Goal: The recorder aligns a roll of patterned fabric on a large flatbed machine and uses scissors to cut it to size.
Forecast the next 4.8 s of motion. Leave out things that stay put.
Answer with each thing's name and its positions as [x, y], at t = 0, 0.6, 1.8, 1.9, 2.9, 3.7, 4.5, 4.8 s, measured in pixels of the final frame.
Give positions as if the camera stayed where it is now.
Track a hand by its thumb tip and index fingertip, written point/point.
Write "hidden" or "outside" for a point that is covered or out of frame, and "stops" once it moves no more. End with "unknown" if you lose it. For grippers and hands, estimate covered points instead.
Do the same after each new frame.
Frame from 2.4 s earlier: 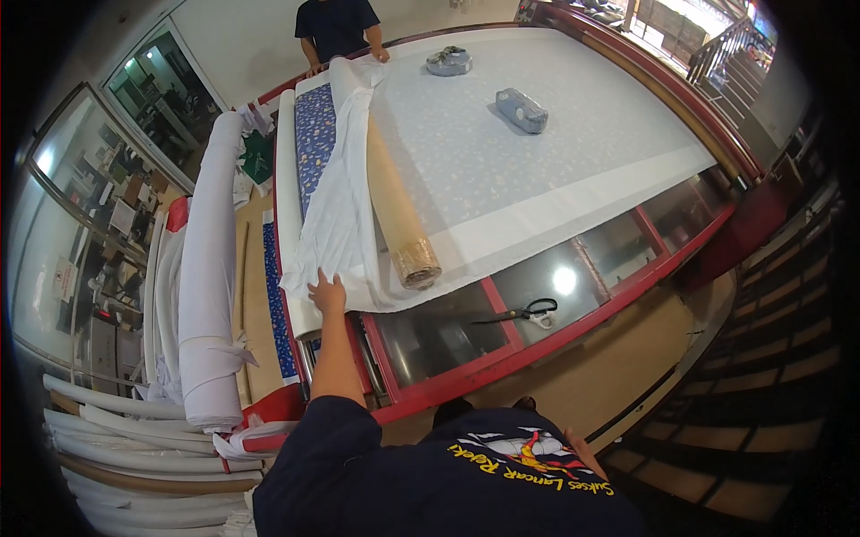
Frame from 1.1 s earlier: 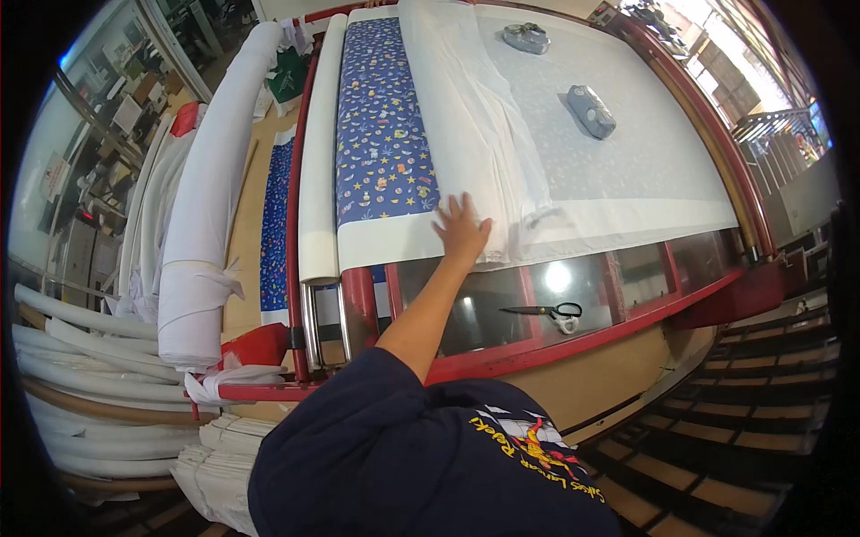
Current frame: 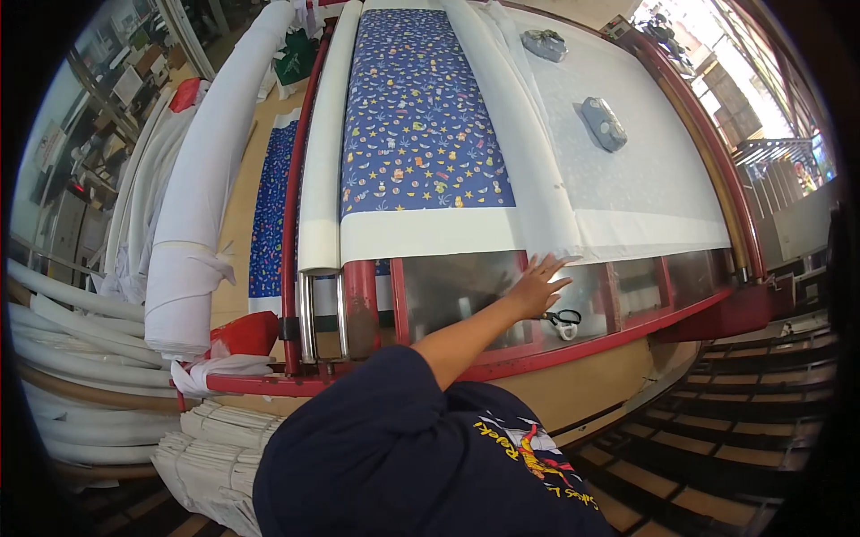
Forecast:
white fabric sheet: [591, 161] [593, 154] [593, 154] [593, 154] [593, 154] [601, 161] [596, 146] [588, 143]
left hand: [559, 298]/[570, 279] [500, 302]/[501, 281] [500, 297]/[505, 278] [502, 297]/[506, 278] [486, 301]/[488, 271] [502, 302]/[502, 279] stops
right hand: [554, 441]/[544, 449] [563, 434]/[559, 440] [551, 480]/[551, 482] [533, 492]/[533, 493] [618, 362]/[628, 366] [594, 243]/[614, 225] [591, 233]/[605, 216] [600, 228]/[600, 228]

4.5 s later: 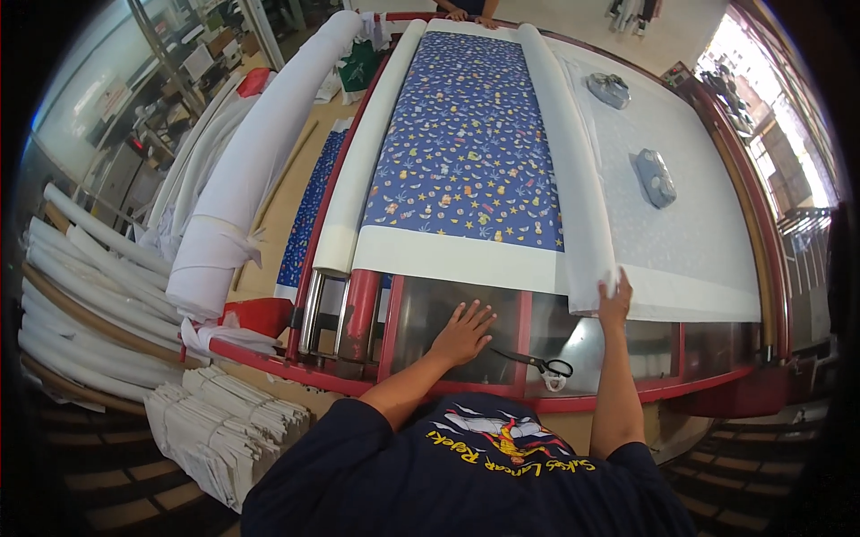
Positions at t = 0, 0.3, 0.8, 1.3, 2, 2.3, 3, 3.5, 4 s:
white fabric sheet: [632, 195] [624, 190] [625, 190] [626, 190] [622, 189] [624, 194] [622, 186] [608, 188] [579, 180]

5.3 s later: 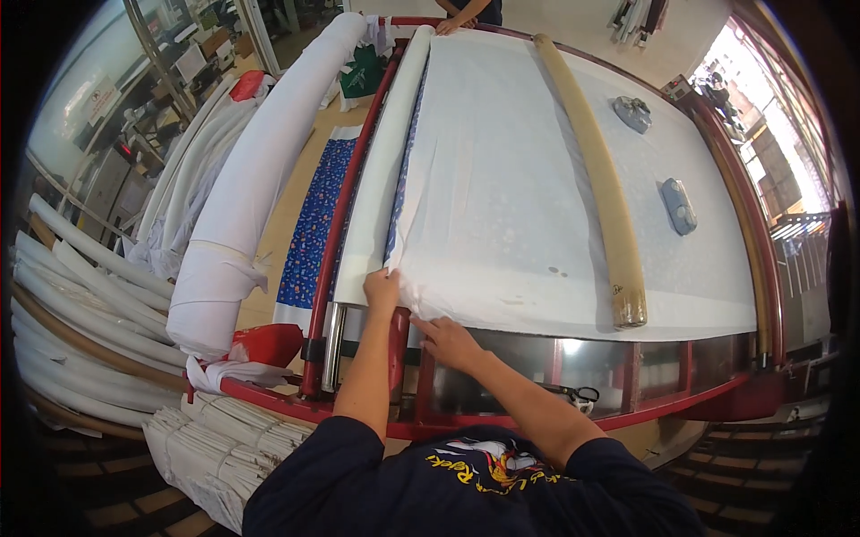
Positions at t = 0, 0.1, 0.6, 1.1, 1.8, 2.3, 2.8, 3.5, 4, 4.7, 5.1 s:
white fabric sheet: [551, 195] [549, 194] [565, 193] [639, 216] [663, 242] [631, 238] stops
black and white scissors: [570, 393] [570, 393] [562, 387] [561, 385] [560, 389] [562, 389] [556, 390] [483, 373] [441, 348] [431, 339] [431, 336]
roll of blue patterned sheet: [383, 168] [383, 168] [383, 168] [383, 168] [383, 168] [383, 168] [383, 168] [450, 181] [445, 190] [439, 213] [433, 217]
left hand: [399, 270]/[394, 269] [388, 275]/[387, 282] [390, 275]/[388, 278] [516, 251]/[509, 245] [614, 342]/[622, 322] [443, 350]/[437, 334] [422, 328]/[418, 321] [412, 301]/[416, 302] [413, 299]/[416, 303] [425, 301]/[426, 309] [426, 302]/[425, 310]
right hand: [428, 344]/[415, 320] [434, 359]/[423, 334] [561, 401]/[575, 381] [565, 410]/[583, 391] [562, 412]/[581, 394] [569, 411]/[585, 392] [566, 418]/[571, 406] [480, 382]/[475, 394] [437, 360]/[435, 369] [427, 342]/[423, 357] [423, 339]/[420, 353]

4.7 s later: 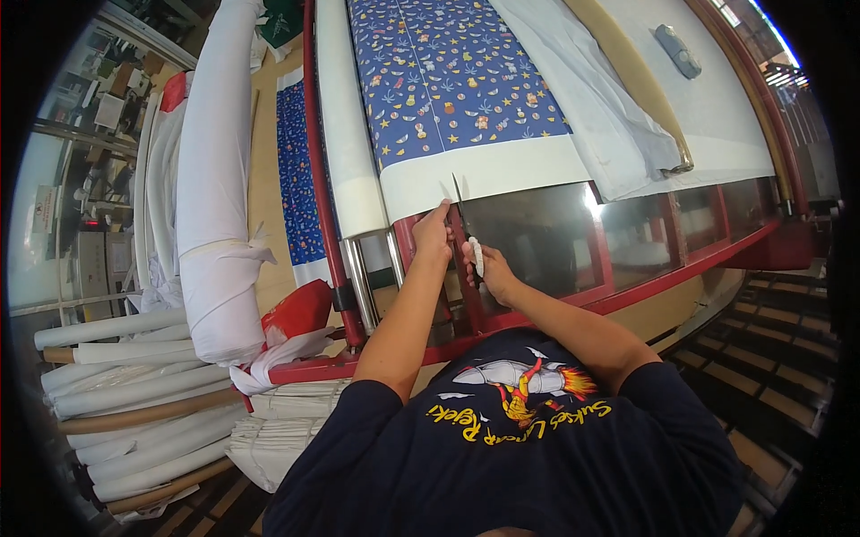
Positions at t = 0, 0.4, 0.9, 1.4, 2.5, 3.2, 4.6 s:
black and white scissors: [468, 238] [466, 234] [464, 203] [457, 174] [444, 125] [436, 96] [422, 49]
roll of blue patterned sheet: [430, 94] [429, 100] [430, 103] [430, 100] [418, 93] [414, 91] [399, 99]
left hand: [446, 200]/[449, 208] [448, 200]/[449, 210] [449, 201]/[449, 211] [450, 203]/[453, 211] [452, 203]/[453, 214] [453, 207]/[455, 217] [454, 210]/[456, 225]
right hand: [466, 244]/[467, 261] [460, 241]/[462, 257] [456, 210]/[462, 227] [452, 184]/[460, 204] [436, 128]/[445, 146] [429, 100]/[438, 118] [416, 52]/[426, 68]

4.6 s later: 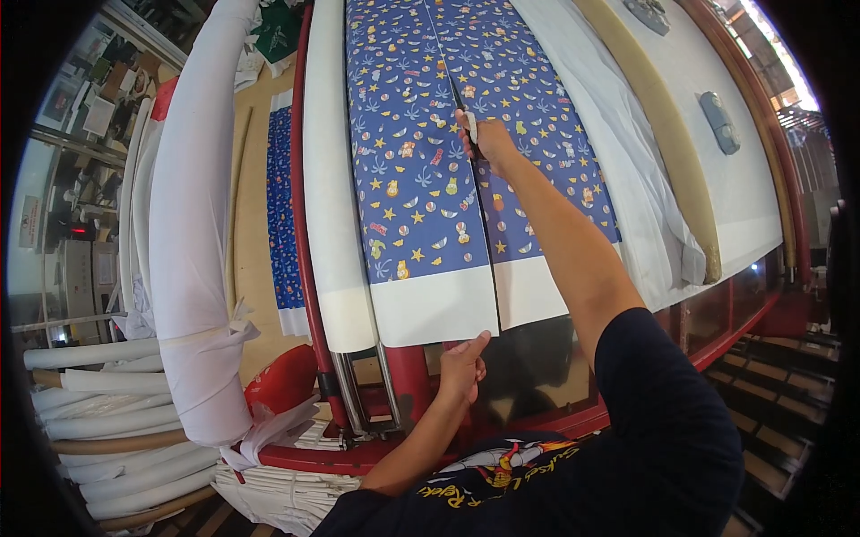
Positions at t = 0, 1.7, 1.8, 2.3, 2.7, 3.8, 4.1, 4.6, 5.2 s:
black and white scissors: [462, 110] [449, 69] [448, 66] [441, 50] [437, 40] [584, 386] [573, 414] [556, 395] [552, 408]
roll of blue patterned sheet: [423, 168] [412, 174] [411, 177] [411, 178] [404, 182] [325, 168] [281, 157] [297, 141] [297, 141]
left hand: [485, 332]/[485, 346] [484, 341]/[487, 352] [485, 341]/[488, 353] [486, 345]/[489, 357] [486, 350]/[491, 363] [279, 319]/[279, 304] [246, 327]/[248, 313] [278, 360]/[276, 353] [372, 317]/[355, 289]
right hand: [454, 113]/[464, 137] [440, 69]/[448, 86] [439, 62]/[446, 79] [434, 47]/[440, 60] [427, 31]/[434, 42] [576, 371]/[574, 379] [561, 406]/[572, 402] [555, 394]/[557, 374] [665, 218]/[670, 214]

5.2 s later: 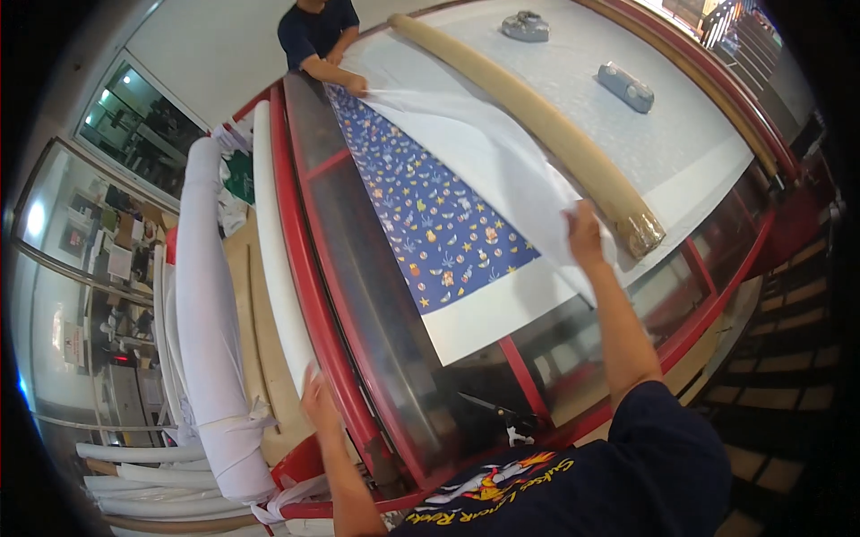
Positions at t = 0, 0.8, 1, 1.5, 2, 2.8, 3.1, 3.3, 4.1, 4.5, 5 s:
white fabric sheet: [564, 141] [508, 172] [501, 166] [491, 187] [531, 183] [527, 195] stops
grey wrapped weight block: [625, 86] [625, 86] [625, 86] [625, 86] [625, 86] [625, 86] [625, 85] [618, 93] [636, 162] [633, 163] [436, 162]
left hand: [324, 378]/[313, 363] [377, 277]/[379, 279] [352, 283]/[354, 282] [455, 284]/[436, 257] [449, 281]/[428, 255] [429, 292]/[399, 274] [434, 288]/[404, 272] [432, 291]/[403, 273] [447, 280]/[423, 257] [446, 276]/[415, 258] [454, 275]/[420, 256]
right hand: [565, 214]/[569, 208] [414, 371]/[414, 365] [413, 376]/[411, 367] [428, 383]/[425, 377] [579, 305]/[587, 273] [628, 94]/[649, 72] [631, 94]/[641, 78] [626, 111]/[637, 94] [632, 169]/[643, 137] [633, 167]/[647, 130] [425, 166]/[443, 127]

